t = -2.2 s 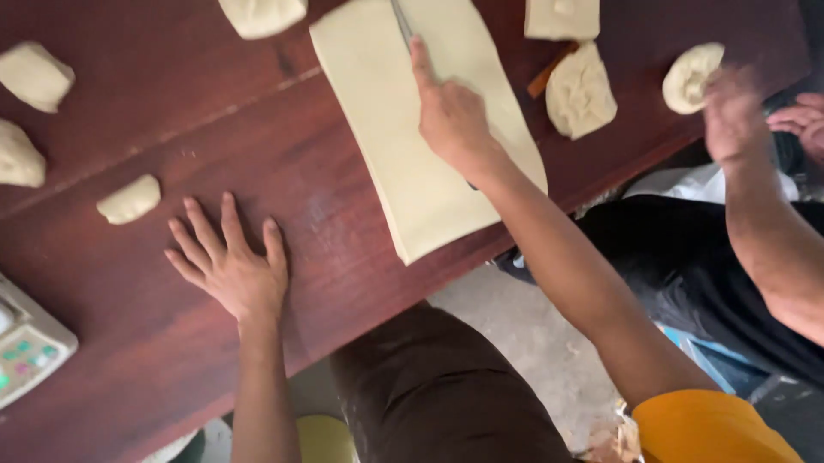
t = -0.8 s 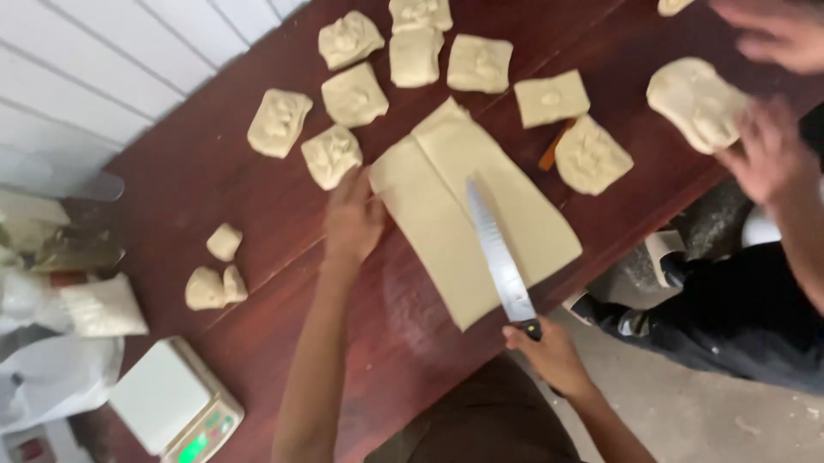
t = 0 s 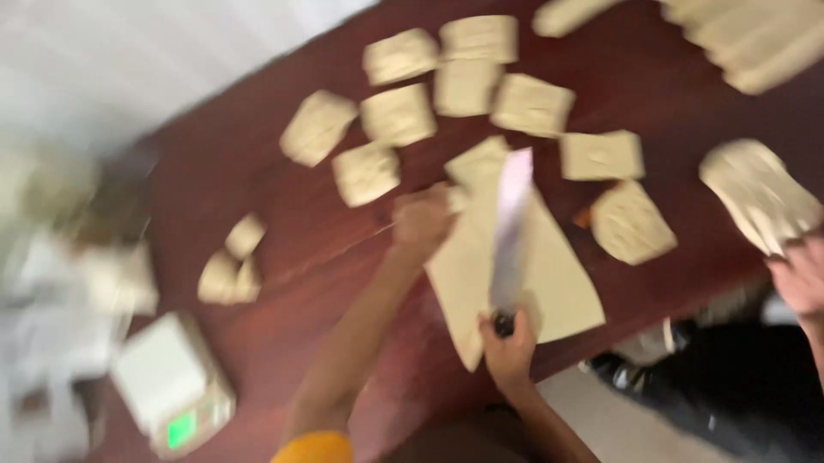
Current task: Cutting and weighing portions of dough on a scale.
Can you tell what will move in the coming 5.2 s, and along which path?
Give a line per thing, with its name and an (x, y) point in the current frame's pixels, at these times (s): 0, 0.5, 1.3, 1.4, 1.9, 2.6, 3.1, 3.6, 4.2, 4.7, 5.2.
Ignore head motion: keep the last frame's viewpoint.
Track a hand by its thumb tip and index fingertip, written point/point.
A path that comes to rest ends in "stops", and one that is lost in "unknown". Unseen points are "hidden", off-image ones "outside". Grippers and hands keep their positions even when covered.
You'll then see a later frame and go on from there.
large knife with black handle: (510, 244) (543, 245) (330, 454) (340, 455) (360, 445) (446, 442) (435, 420) (490, 383) outside (316, 431) outside
long flat dough strip: (457, 277) (417, 342) (400, 378) (397, 376) (414, 358) stops
square dough portion: hidden hidden hidden hidden (341, 395) (194, 404) (169, 392) stops
small dough scrap: (247, 279) (247, 279) (247, 279) (247, 279) (247, 279) (247, 279) (216, 294) (266, 349) (306, 420) (312, 404) (313, 422)
left hand: (456, 213)/(442, 195) (341, 400)/(320, 373) (330, 400)/(318, 385) (327, 397)/(314, 383) (326, 389)/(311, 373) (200, 419)/(175, 411) (242, 319)/(214, 301) (273, 358)/(249, 350) (309, 433)/(294, 425) (318, 419)/(304, 417) (204, 450)/(199, 446)
right hand: (484, 319)/(497, 321) (505, 327)/(511, 308) outside outside outside outside outside/(459, 443) (514, 462)/(525, 412) outside outside/(339, 460) outside

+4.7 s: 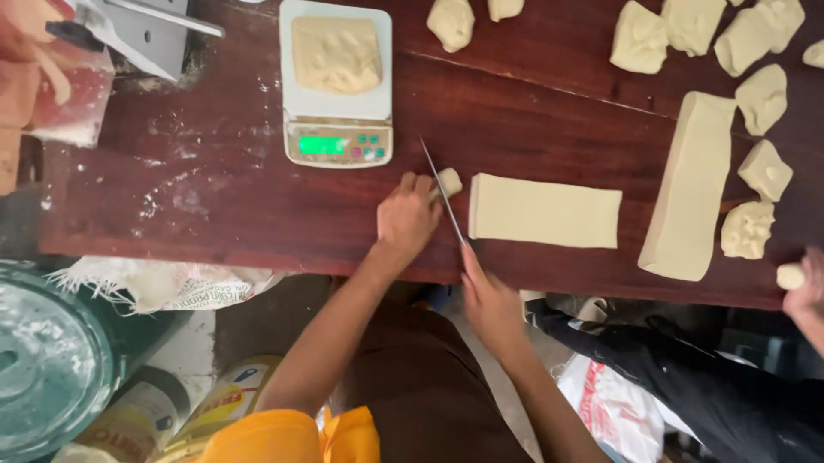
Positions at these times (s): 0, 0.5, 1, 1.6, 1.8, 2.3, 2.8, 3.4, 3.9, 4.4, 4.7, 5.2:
large knife with black handle: (448, 208) (476, 278) (514, 274) (540, 286) (536, 279) (485, 239) (479, 220) (477, 259) (494, 235) (534, 265) (550, 274) (496, 243)
small dough scrap: (445, 184) (463, 198) (463, 198) (457, 215) (454, 210) (466, 194) (470, 195) (475, 223) (475, 223) (475, 223) (473, 229) (474, 234)
left hand: (437, 202)/(428, 190) (385, 139)/(384, 130) (399, 91)/(395, 74) (454, 228)/(465, 195) (454, 224)/(462, 197) (466, 211)/(463, 182) (460, 198)/(457, 192) (455, 220)/(456, 204) (387, 60)/(388, 39) (482, 229)/(497, 196) (471, 250)/(484, 223) (468, 245)/(475, 232)
right hand: (465, 281)/(466, 245) (502, 347)/(506, 311) (507, 346)/(524, 313) (531, 344)/(551, 308) (528, 335)/(548, 298) (495, 318)/(508, 281) (485, 285)/(498, 249) (490, 326)/(501, 289) (492, 315)/(512, 276) (531, 335)/(548, 298) (546, 342)/(562, 303) (499, 322)/(517, 283)

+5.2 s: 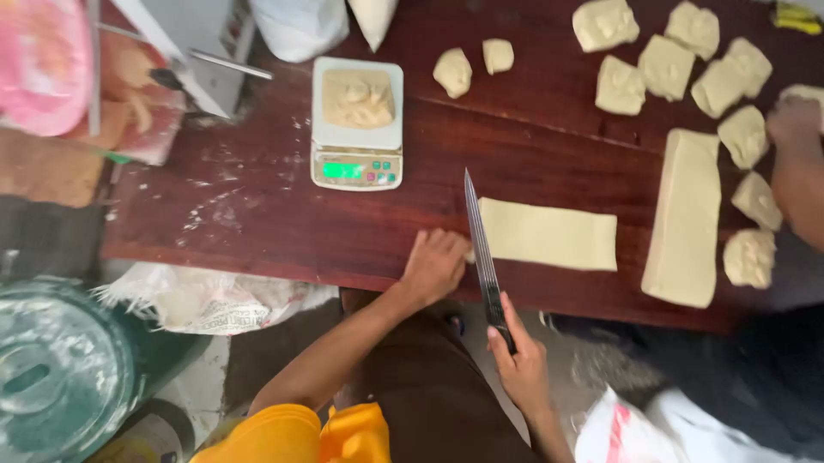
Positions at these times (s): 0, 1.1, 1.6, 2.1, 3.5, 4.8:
large knife with black handle: (485, 257) (469, 252) (475, 259) (496, 247) (505, 249) (466, 244)
small dough scrap: (469, 255) (459, 211) (459, 211) (447, 224) hidden hidden
left hand: (462, 262)/(467, 250) (425, 202)/(423, 195) (348, 89)/(350, 71) (437, 249)/(438, 211) (359, 86)/(349, 64) (365, 134)/(328, 72)
right hand: (492, 333)/(507, 294) (479, 314)/(488, 278) (479, 329)/(491, 295) (492, 308)/(507, 277) (490, 304)/(512, 280) (464, 307)/(478, 276)

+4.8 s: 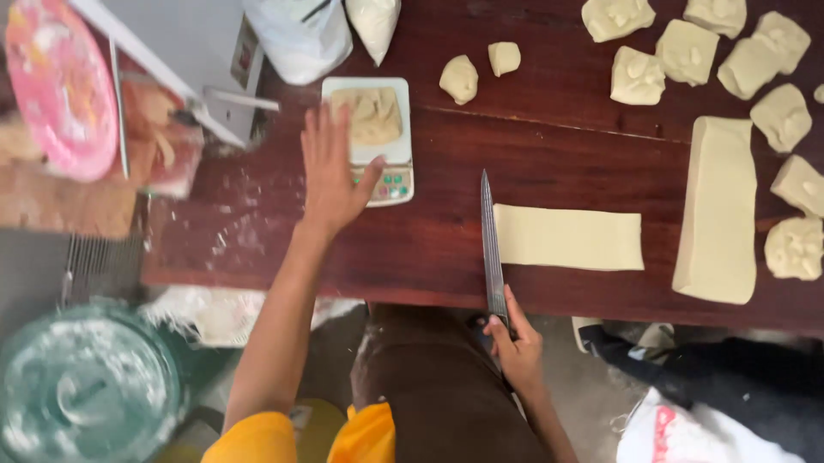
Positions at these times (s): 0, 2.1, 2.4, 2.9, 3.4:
large knife with black handle: (493, 257) (617, 213) (705, 267) (684, 314) (642, 249)
long flat dough strip: (568, 238) (568, 238) (568, 238) (568, 238) (631, 228)
square dough portion: (367, 116) (584, 273) (796, 152) outside hidden
left hand: (382, 161)/(341, 106) (583, 265)/(583, 265) (820, 115)/(798, 116) (784, 161)/(815, 124) (553, 222)/(568, 206)
right hand: (493, 322)/(507, 289) (589, 283)/(584, 266) (666, 317)/(652, 320) (630, 343)/(620, 349) (620, 320)/(633, 312)

